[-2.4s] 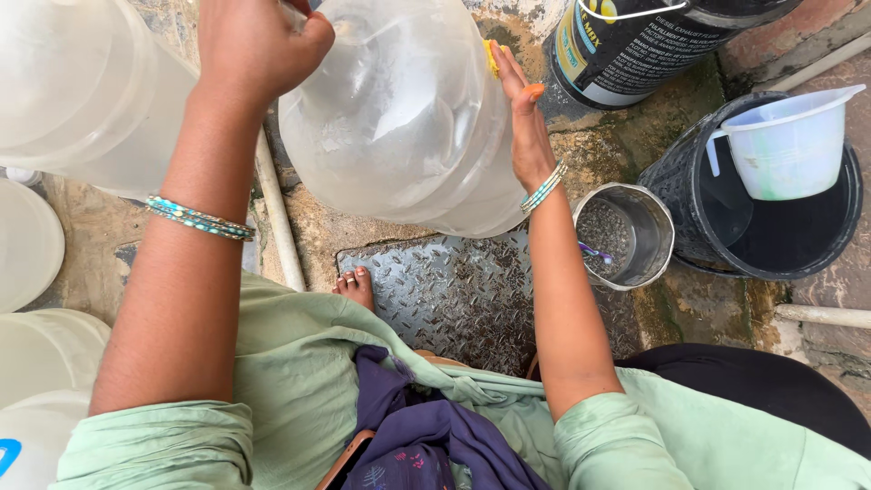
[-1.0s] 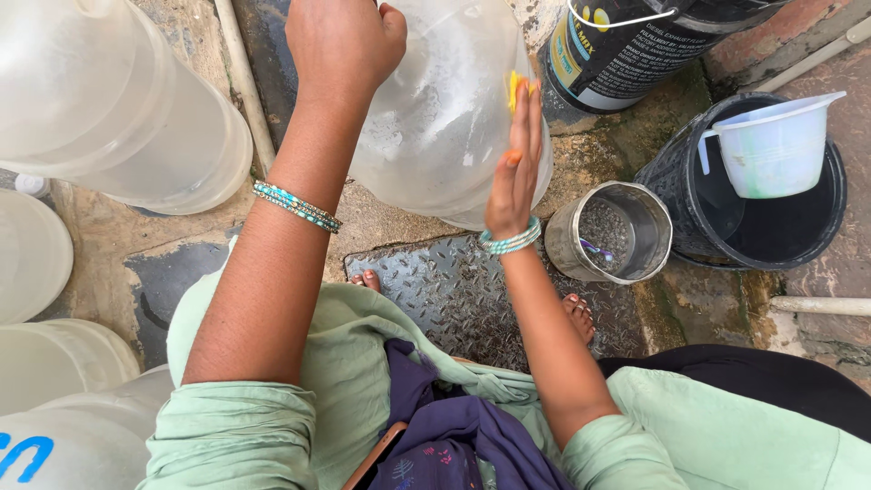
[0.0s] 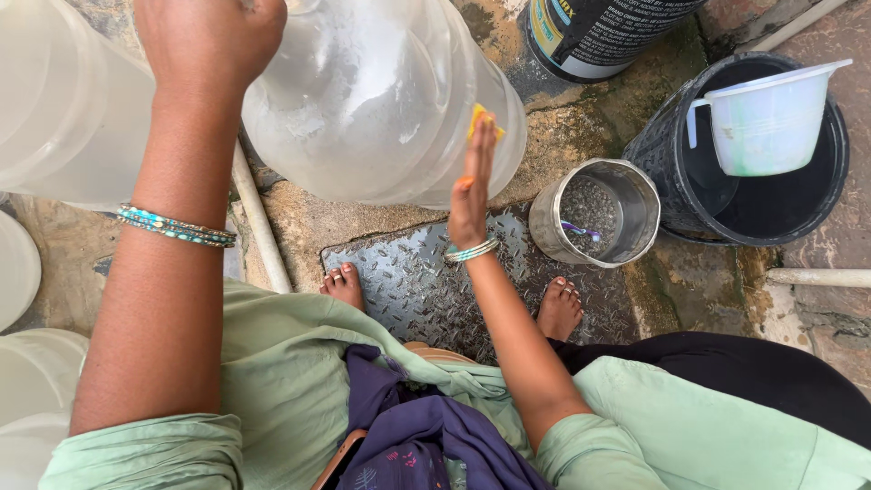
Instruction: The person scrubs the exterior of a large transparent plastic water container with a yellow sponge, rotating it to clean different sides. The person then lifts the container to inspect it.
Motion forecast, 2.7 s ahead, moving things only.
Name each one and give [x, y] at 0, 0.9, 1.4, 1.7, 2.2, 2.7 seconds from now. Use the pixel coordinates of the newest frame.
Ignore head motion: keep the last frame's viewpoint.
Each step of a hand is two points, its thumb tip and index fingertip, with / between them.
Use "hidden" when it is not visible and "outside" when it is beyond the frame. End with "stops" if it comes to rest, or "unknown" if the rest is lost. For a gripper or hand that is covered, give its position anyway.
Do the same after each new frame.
large transparent plastic water container: hidden hidden hidden hidden [383, 119] [364, 114]
yellow sponge: [483, 124] [488, 109] [521, 140] [538, 156] [433, 150] [485, 142]
right hand: [470, 184]/[486, 123] [471, 178]/[491, 112] [571, 173]/[509, 163] [567, 174]/[536, 153] [408, 248]/[432, 153] [462, 202]/[491, 132]

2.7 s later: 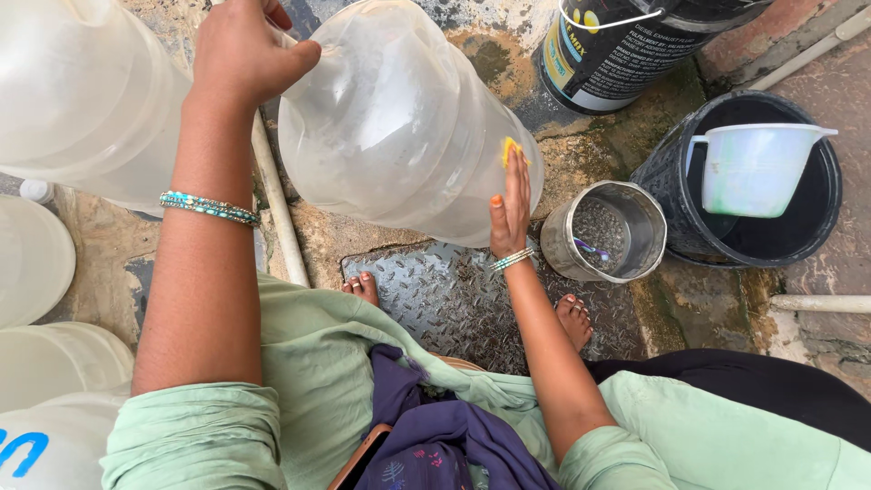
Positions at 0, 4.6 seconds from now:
large transparent plastic water container: [406, 125] [418, 159]
yellow sponge: [510, 152] [538, 175]
right hand: [490, 204]/[514, 146] [507, 174]/[540, 164]

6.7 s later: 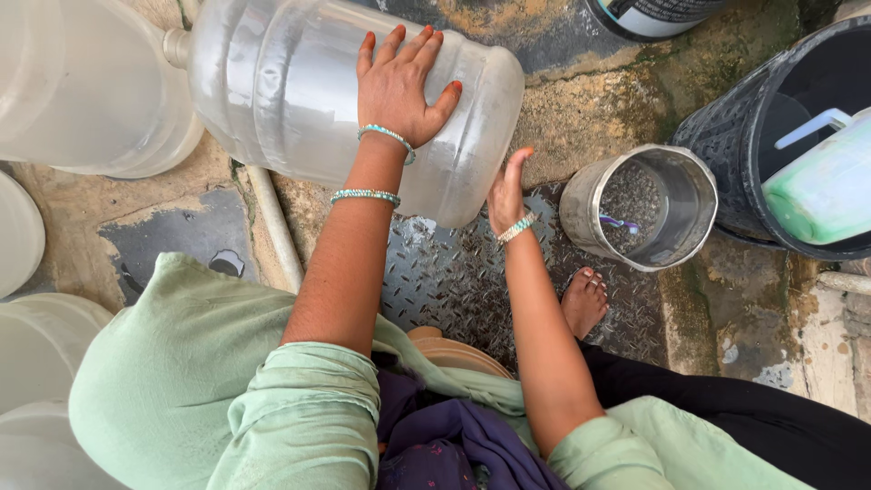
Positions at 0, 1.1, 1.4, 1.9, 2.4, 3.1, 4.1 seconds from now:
large transparent plastic water container: [354, 102] [348, 107] [346, 111] [374, 164] [385, 186] [385, 178] [419, 176]
yellow sponge: hidden hidden [516, 126] [522, 190] [528, 226] [538, 140] [572, 140]
left hand: [454, 84]/[436, 31] [454, 80]/[433, 29] [456, 87]/[436, 40] [489, 142]/[463, 95] [397, 130]/[347, 88] [397, 135]/[355, 95] [382, 158]/[316, 111]
right hand: [536, 150]/[487, 136] [561, 177]/[494, 168] [539, 170]/[529, 121] [480, 229]/[533, 185] [487, 255]/[523, 216] [476, 157]/[527, 120] [522, 165]/[587, 124]

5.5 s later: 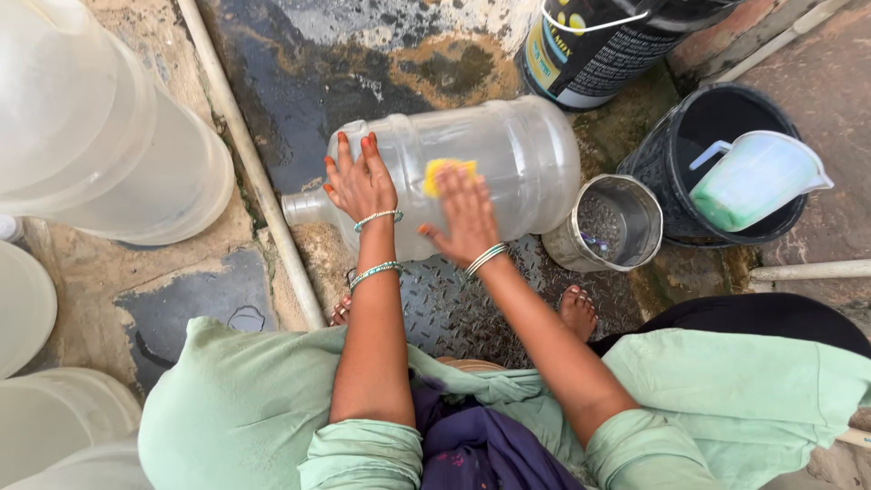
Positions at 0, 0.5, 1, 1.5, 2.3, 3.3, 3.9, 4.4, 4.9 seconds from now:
large transparent plastic water container: [453, 177] [460, 166] [458, 163] [455, 159] [458, 180] [466, 181] [465, 174] [465, 172] [465, 166]
yellow sponge: [448, 176] [402, 162] [410, 142] [562, 154] [574, 116] [396, 142] [512, 140] [505, 168] [422, 186]
left hand: [371, 145]/[376, 141] [356, 128]/[377, 126] [361, 133]/[371, 123] [373, 169]/[328, 175] [378, 163]/[320, 158] [354, 161]/[342, 145] [348, 155]/[340, 141] [353, 150]/[342, 137] [353, 150]/[343, 138]
right hand: [424, 226]/[449, 174] [394, 194]/[400, 151] [389, 168]/[392, 138] [538, 174]/[572, 152] [542, 125]/[581, 108] [371, 169]/[385, 133] [459, 170]/[503, 126] [465, 205]/[499, 155] [406, 231]/[414, 177]

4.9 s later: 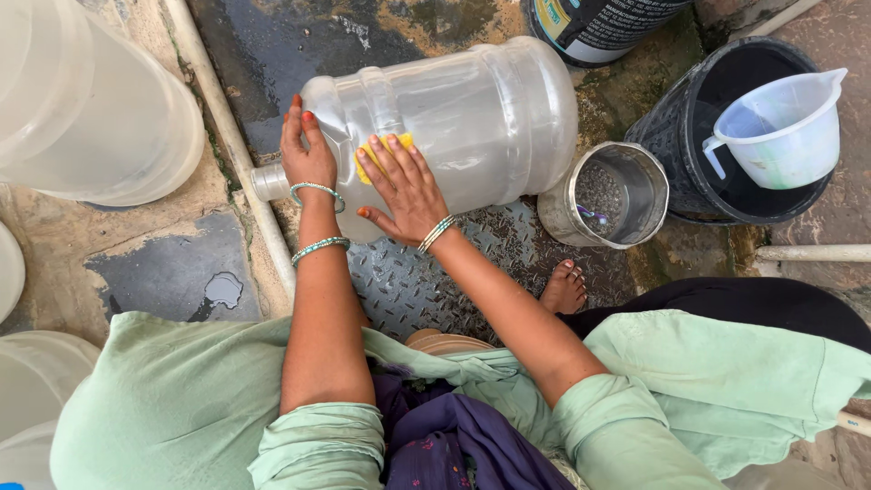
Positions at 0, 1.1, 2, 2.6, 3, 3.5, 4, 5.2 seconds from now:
large transparent plastic water container: [435, 133] [422, 152] [417, 146] [426, 138] [422, 142] [424, 134] [431, 134] [422, 149]
yellow sponge: [384, 155] [533, 87] [419, 91] [401, 197] [475, 76] [377, 171] [584, 106] [402, 147]
left hand: [308, 111]/[299, 98] [341, 125]/[319, 106] [324, 112]/[323, 109] [324, 108]/[326, 105] [322, 109]/[322, 105] [320, 107]/[321, 102] [326, 117]/[292, 98] [323, 114]/[319, 95]
right hand: [365, 204]/[375, 145] [505, 104]/[535, 77] [387, 118]/[412, 78] [372, 247]/[380, 187] [442, 102]/[478, 65] [361, 230]/[371, 169] [551, 118]/[577, 106] [382, 196]/[405, 139]

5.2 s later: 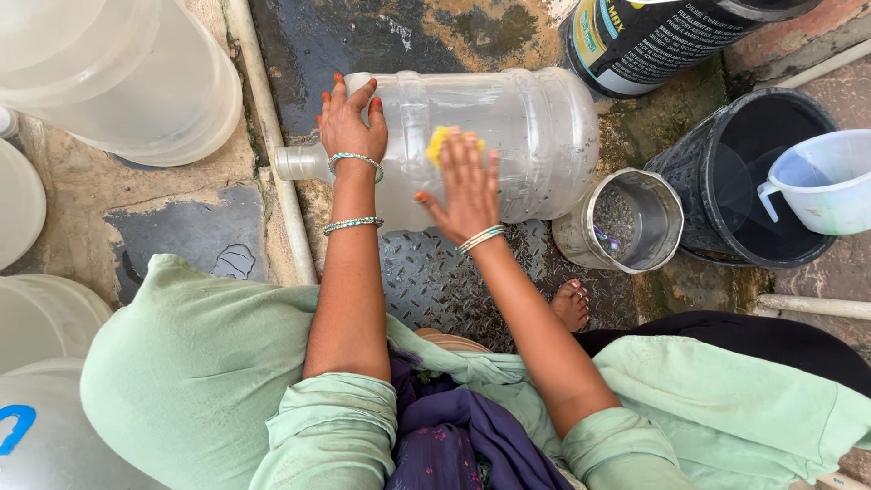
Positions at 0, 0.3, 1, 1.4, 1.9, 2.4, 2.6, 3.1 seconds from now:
yellow sponge: [449, 144] [585, 129] [442, 157] [585, 129] [609, 145] [607, 139] [604, 131] [603, 112]
left hand: [376, 102]/[375, 83] [378, 100]/[380, 91] [382, 99]/[383, 91] [382, 101]/[385, 94] [379, 101]/[382, 91] [364, 128]/[349, 94] [379, 125]/[340, 88] [388, 124]/[332, 88]
right hand: [422, 189]/[452, 137] [560, 144]/[599, 125] [411, 206]/[443, 150] [554, 153]/[598, 126] [577, 151]/[600, 149] [575, 143]/[600, 143] [574, 134]/[599, 136] [574, 120]/[593, 112]

